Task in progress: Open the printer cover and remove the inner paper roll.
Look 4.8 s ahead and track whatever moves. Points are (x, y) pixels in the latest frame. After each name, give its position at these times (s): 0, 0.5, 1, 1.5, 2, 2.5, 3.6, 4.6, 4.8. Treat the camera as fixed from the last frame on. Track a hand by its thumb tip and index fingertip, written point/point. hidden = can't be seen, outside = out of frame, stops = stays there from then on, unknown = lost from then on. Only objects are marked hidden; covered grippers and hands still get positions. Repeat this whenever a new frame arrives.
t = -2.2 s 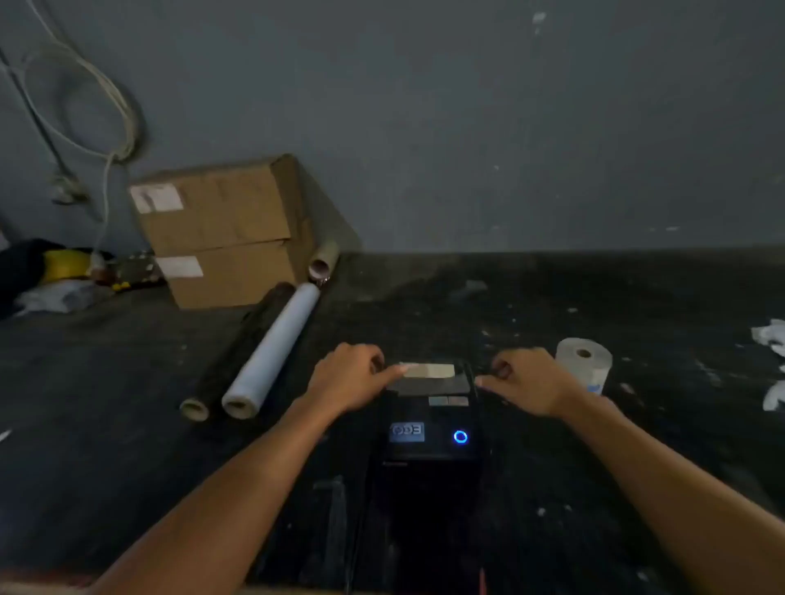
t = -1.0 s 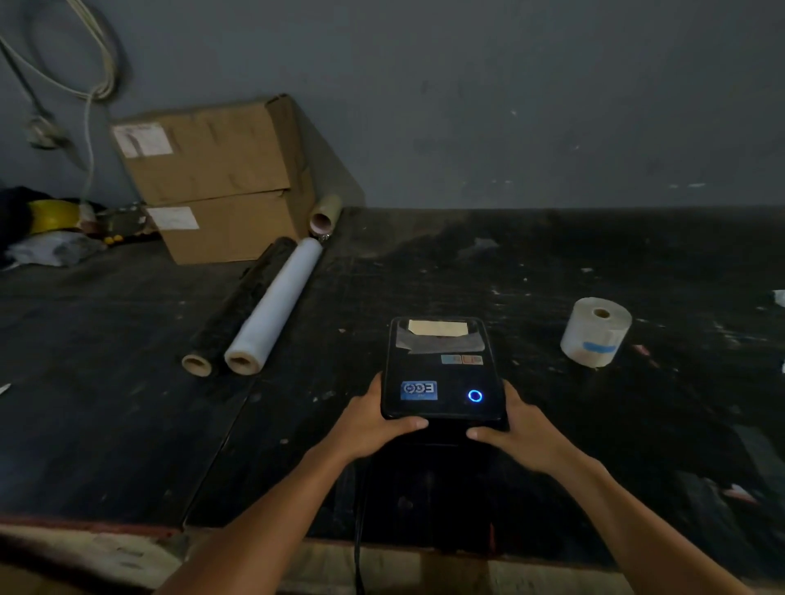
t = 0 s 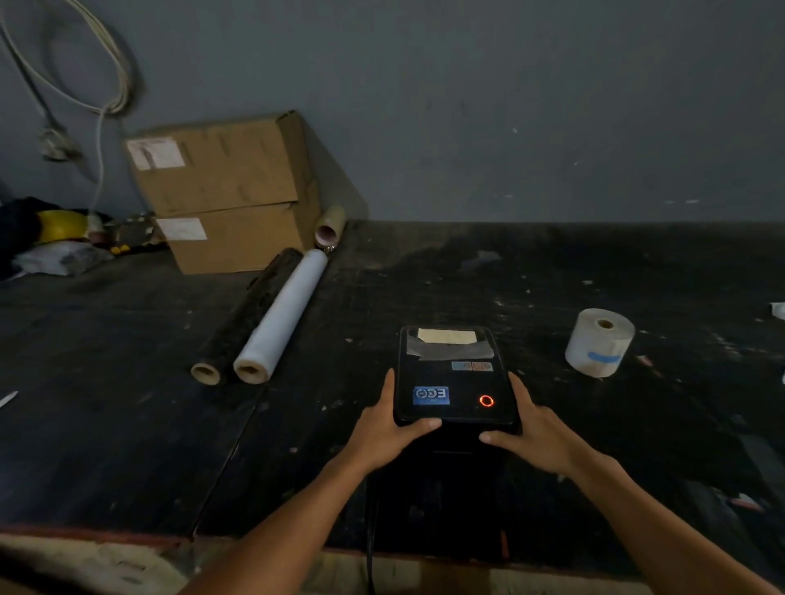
black label printer cover: (453, 377) (454, 336) (448, 285) stops
short brown cardboard core: hidden hidden (449, 365) (449, 365) (449, 365) (448, 368) (600, 382) (616, 407) (614, 406)
black roll holder spindle: hidden hidden hidden hidden hidden (473, 369) (638, 380) (644, 402) (642, 403)
black roll holder end plate: hidden hidden hidden hidden hidden (419, 369) (554, 375) (550, 409) hidden
left hand: (448, 419)/(404, 362) (437, 317)/(393, 309) (435, 260)/(401, 244) (423, 247)/(405, 240) (434, 333)/(416, 306) (435, 359)/(413, 342) (564, 368)/(552, 351) (565, 397)/(536, 382) (603, 408)/(558, 383)
right hand: (473, 437)/(506, 366) (481, 334)/(508, 312) (477, 261)/(483, 241) (472, 244)/(474, 240) (495, 327)/(510, 320) (465, 371)/(479, 352) (643, 372)/(632, 360) (647, 392)/(640, 390) (643, 394)/(634, 394)

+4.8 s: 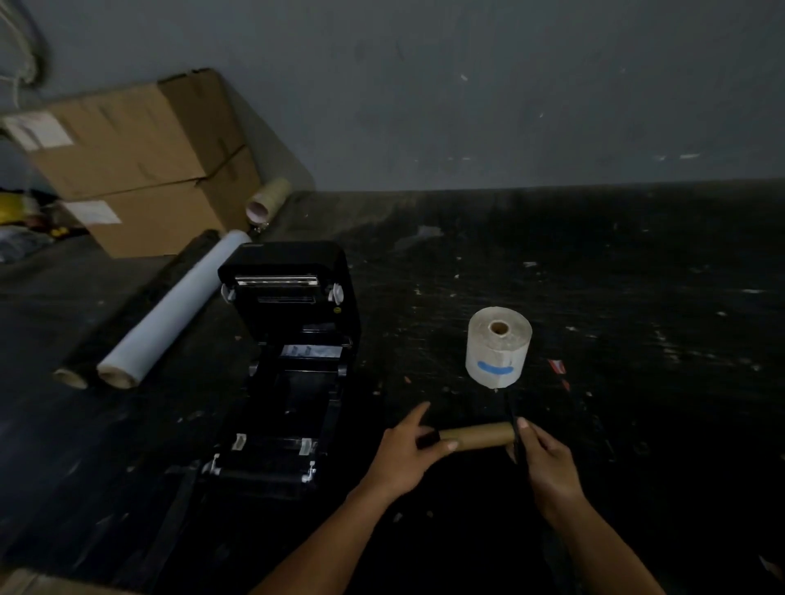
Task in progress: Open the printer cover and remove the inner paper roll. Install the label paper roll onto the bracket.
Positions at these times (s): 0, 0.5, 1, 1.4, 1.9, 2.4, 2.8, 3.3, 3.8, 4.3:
white label paper roll: (498, 347) (498, 347) (498, 347) (498, 347) (492, 347) (491, 351) (500, 369) stops
short brown cardboard core: (476, 437) (448, 443) (458, 441) stops
black roll holder spindle: (514, 432) (534, 437) (529, 457) hidden hidden hidden hidden hidden hidden hidden
blue tape strip: (495, 368) (495, 368) (495, 368) (495, 368) (496, 361) (497, 353) (505, 369) (504, 365) (505, 367) (553, 380)
left hand: (455, 441)/(428, 402) (427, 452)/(406, 414) (442, 456)/(420, 412) (456, 443)/(430, 399) (471, 385)/(445, 341) (486, 349)/(441, 328) (495, 369)/(458, 338) (495, 363)/(462, 332) stops
right hand: (516, 421)/(508, 420) (576, 426)/(564, 428) (546, 435)/(539, 437) (551, 430)/(549, 425) (484, 357)/(490, 325) (503, 336)/(506, 335) (514, 357)/(515, 359) (516, 354)/(524, 324) (509, 357)/(500, 345) (558, 366)/(551, 362)

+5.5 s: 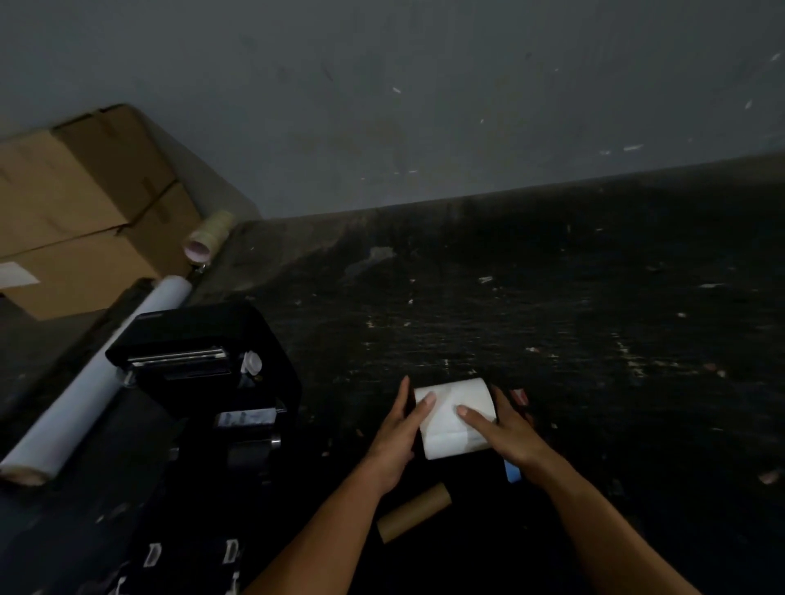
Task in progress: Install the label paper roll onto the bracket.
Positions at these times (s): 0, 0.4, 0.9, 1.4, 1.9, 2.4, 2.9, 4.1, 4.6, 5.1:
white label paper roll: (456, 418) (454, 418) (415, 445) (372, 550) (354, 574) (363, 510) (392, 484) (382, 477) (390, 484) (401, 495)
black roll holder spindle: hidden hidden hidden hidden (497, 506) (498, 451) (508, 436) (488, 442) (445, 460) (456, 478)
left hand: (446, 399)/(410, 374) (463, 408)/(416, 377) (411, 440)/(365, 388) (360, 544)/(327, 479) (338, 578)/(299, 499) (345, 515)/(312, 453) (370, 492)/(343, 429) (352, 480)/(348, 429) (369, 488)/(366, 433) (387, 506)/(362, 431)
right hand: (455, 407)/(476, 382) (451, 409)/(477, 369) (410, 441)/(445, 370) (504, 514)/(530, 486) (479, 501)/(499, 472) (532, 442)/(543, 408) (548, 425)/(563, 391) (518, 434)/(531, 395) (451, 461)/(440, 431) (402, 492)/(440, 409)

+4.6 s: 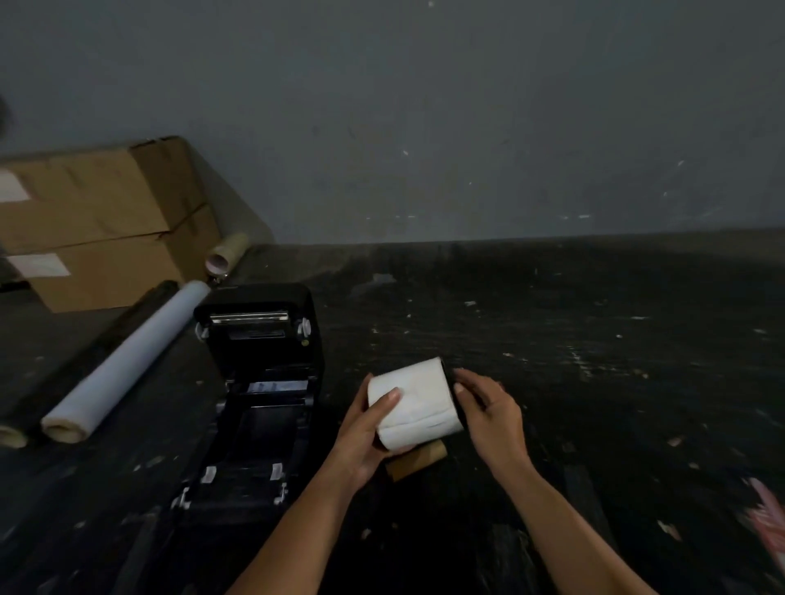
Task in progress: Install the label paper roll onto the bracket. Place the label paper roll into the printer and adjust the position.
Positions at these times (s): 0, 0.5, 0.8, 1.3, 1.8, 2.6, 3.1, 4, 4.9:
white label paper roll: (415, 404) (421, 412) (421, 401) (443, 378) (447, 411) (438, 393) (426, 395) (396, 392) (245, 412)
black roll holder spindle: (453, 389) (461, 398) (460, 390) (485, 373) (486, 402) (478, 386) (465, 384) (435, 377) (283, 402)
black roll holder end plate: hidden hidden hidden hidden (373, 481) (377, 397) (375, 398) (352, 394) (197, 412)
left hand: (406, 394)/(395, 374) (417, 406)/(389, 379) (418, 397)/(391, 363) (374, 428)/(350, 394) (373, 477)/(360, 432) (382, 404)/(367, 380) (376, 409)/(367, 382) (369, 391)/(362, 365) (209, 414)/(205, 382)
right hand: (457, 389)/(450, 369) (429, 394)/(447, 362) (427, 390)/(444, 358) (454, 366)/(463, 347) (457, 396)/(463, 376) (448, 380)/(454, 363) (435, 382)/(443, 359) (403, 386)/(424, 345) (281, 386)/(288, 374)

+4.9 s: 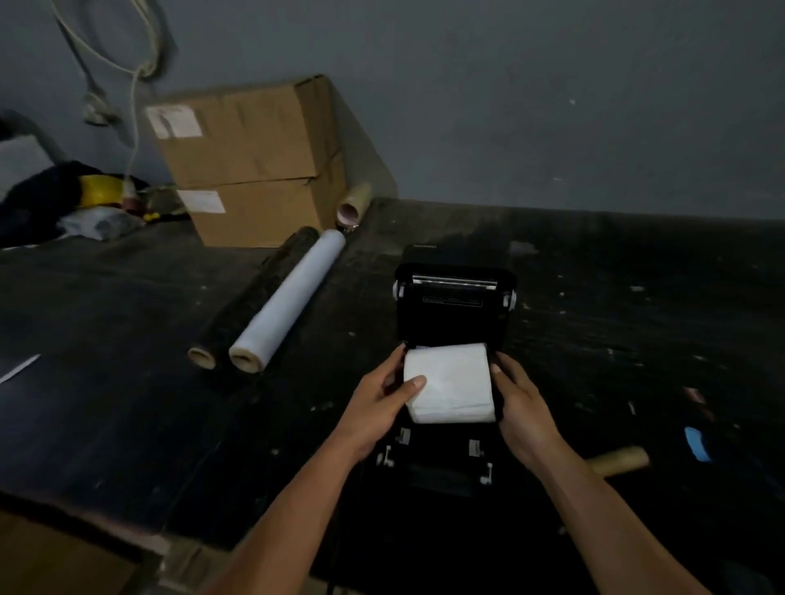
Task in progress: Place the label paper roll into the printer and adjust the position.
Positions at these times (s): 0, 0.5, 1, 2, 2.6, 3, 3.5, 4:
white label paper roll: (449, 383) (445, 365) (444, 372) (446, 390) stops
black roll holder end plate: (404, 375) (401, 357) (405, 362) (410, 380) hidden hidden hidden hidden
left hand: (421, 380)/(405, 345) (421, 366)/(409, 327) (423, 375)/(409, 331) (428, 390)/(412, 345) (421, 398)/(387, 347) (418, 404)/(396, 362) (417, 411)/(402, 368) (416, 420)/(406, 366)
right hand: (491, 363)/(488, 349) (485, 351)/(476, 358) (489, 382)/(487, 366) (491, 396)/(486, 379) (468, 414)/(486, 402) (469, 419)/(489, 397) (470, 428)/(485, 406) (469, 431)/(482, 404)

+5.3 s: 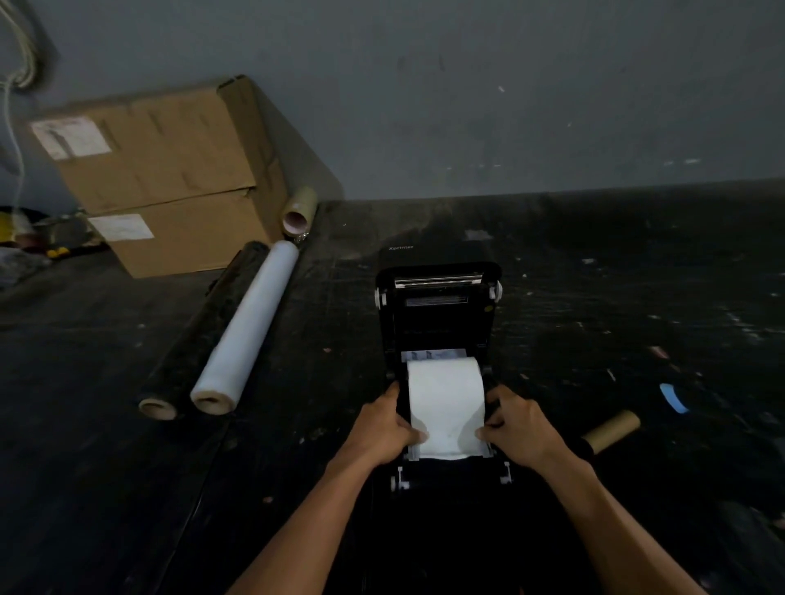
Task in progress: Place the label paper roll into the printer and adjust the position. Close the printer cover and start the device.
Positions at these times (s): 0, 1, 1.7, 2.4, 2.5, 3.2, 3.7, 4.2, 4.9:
left hand: (423, 438)/(411, 380) (435, 459)/(429, 400) (426, 456)/(438, 418) (422, 506)/(425, 456) (422, 501)/(424, 451) (434, 547)/(415, 471) (436, 572)/(417, 491) (395, 369)/(360, 318) (412, 252)/(394, 247)
right hand: (479, 432)/(485, 405) (468, 455)/(462, 412) (472, 463)/(467, 423) (492, 513)/(486, 461) (491, 508)/(484, 457) (511, 550)/(509, 481) (519, 570)/(513, 500) (521, 415)/(535, 367) (472, 255)/(497, 246)

